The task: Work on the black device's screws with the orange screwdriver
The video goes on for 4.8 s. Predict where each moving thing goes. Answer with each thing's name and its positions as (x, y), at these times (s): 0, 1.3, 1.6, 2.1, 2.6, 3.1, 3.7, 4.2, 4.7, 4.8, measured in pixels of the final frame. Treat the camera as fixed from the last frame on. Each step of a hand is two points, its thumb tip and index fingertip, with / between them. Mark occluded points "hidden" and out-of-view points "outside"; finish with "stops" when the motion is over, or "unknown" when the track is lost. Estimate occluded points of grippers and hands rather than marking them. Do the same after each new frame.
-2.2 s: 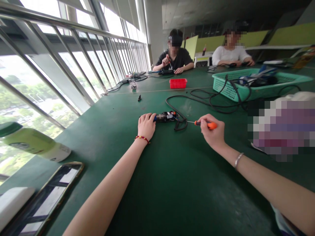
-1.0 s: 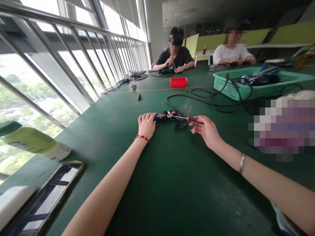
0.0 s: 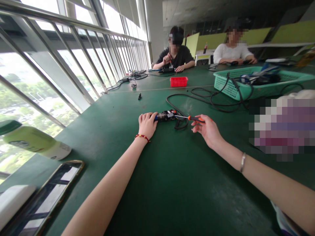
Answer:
orange and black screwdriver: (192, 119) (190, 122) (190, 123) (190, 125) (188, 126) (187, 127) (188, 124) (187, 126) (184, 130) (184, 131)
left hand: (156, 121)/(157, 114) (154, 121)/(158, 114) (152, 121)/(158, 113) stops
right hand: (201, 115)/(197, 118) (201, 117)/(195, 118) (191, 127)/(194, 118) (190, 127)/(190, 125) (188, 129)/(190, 125) (188, 130)/(189, 126) (188, 130)/(190, 122) (187, 132)/(188, 124) (182, 136)/(182, 129) (182, 136)/(182, 130)

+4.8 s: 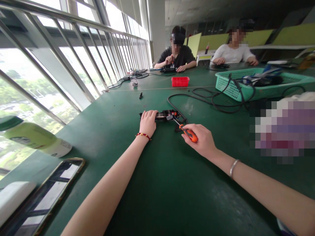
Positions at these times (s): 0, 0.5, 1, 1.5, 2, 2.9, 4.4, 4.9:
left hand: (153, 121)/(158, 113) (152, 121)/(158, 113) (152, 120)/(159, 114) (155, 121)/(159, 112) (157, 121)/(159, 113) (156, 123)/(159, 116) (159, 123)/(160, 116) (156, 121)/(157, 115)
right hand: (183, 135)/(184, 130) (187, 131)/(186, 126) (191, 132)/(192, 123) (188, 134)/(188, 129) (186, 135)/(186, 130) (189, 137)/(186, 132) (189, 134)/(186, 129) (192, 128)/(192, 126)

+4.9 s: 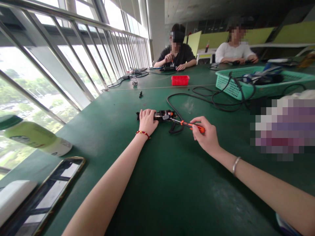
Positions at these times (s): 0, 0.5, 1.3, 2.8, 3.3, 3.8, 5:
right hand: (192, 127)/(192, 124) (194, 124)/(198, 116) (200, 118)/(197, 119) (191, 127)/(193, 121) (190, 128)/(191, 122) (190, 128)/(192, 120) (193, 124)/(192, 121)

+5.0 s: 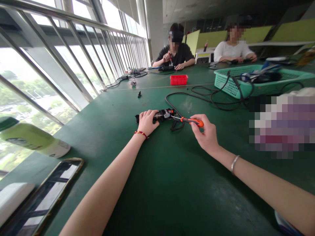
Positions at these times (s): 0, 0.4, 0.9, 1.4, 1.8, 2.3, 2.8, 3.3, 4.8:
orange and black screwdriver: (188, 121) (189, 121) (189, 123) (189, 124) (188, 125) (187, 123) (188, 125) (188, 126) (184, 133)
right hand: (192, 124)/(191, 120) (193, 125)/(195, 118) (192, 126)/(193, 120) (191, 126)/(191, 122) (190, 128)/(190, 123) (189, 130)/(190, 122) (189, 129)/(189, 123) (188, 129)/(189, 124) (180, 140)/(176, 133)

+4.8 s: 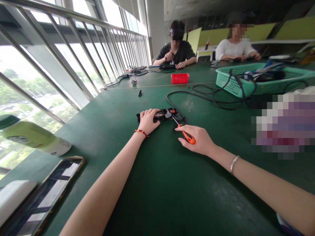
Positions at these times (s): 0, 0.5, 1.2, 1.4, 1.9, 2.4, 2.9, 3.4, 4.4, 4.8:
orange and black screwdriver: (185, 132) (183, 135) (184, 132) (186, 128) (186, 129) (186, 127) (195, 123) (199, 120) stops
black corded device: (157, 115) (157, 116) (157, 116) (157, 116) (158, 115) (157, 116) (159, 119) (161, 121) stops
left hand: (159, 121)/(161, 112) (158, 121)/(160, 113) (158, 121)/(161, 113) (158, 121)/(161, 113) (158, 122)/(161, 113) (158, 121)/(160, 113) (162, 123)/(162, 115) (165, 124)/(165, 117) stops
right hand: (180, 139)/(177, 131) (182, 142)/(177, 137) (182, 139)/(178, 130) (188, 129)/(193, 134) (186, 134)/(191, 134) (185, 132)/(184, 126) (190, 122)/(200, 132) (196, 117)/(201, 126) (194, 118)/(199, 128) (193, 120)/(198, 124)

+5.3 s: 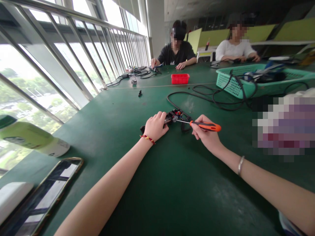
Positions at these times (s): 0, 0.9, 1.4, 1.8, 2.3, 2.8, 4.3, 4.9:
right hand: (191, 124)/(197, 128) (191, 122)/(197, 132) (192, 122)/(197, 131) (191, 124)/(197, 131) (190, 124)/(196, 130) (191, 123)/(196, 129) (189, 125)/(196, 124) (196, 120)/(191, 121)

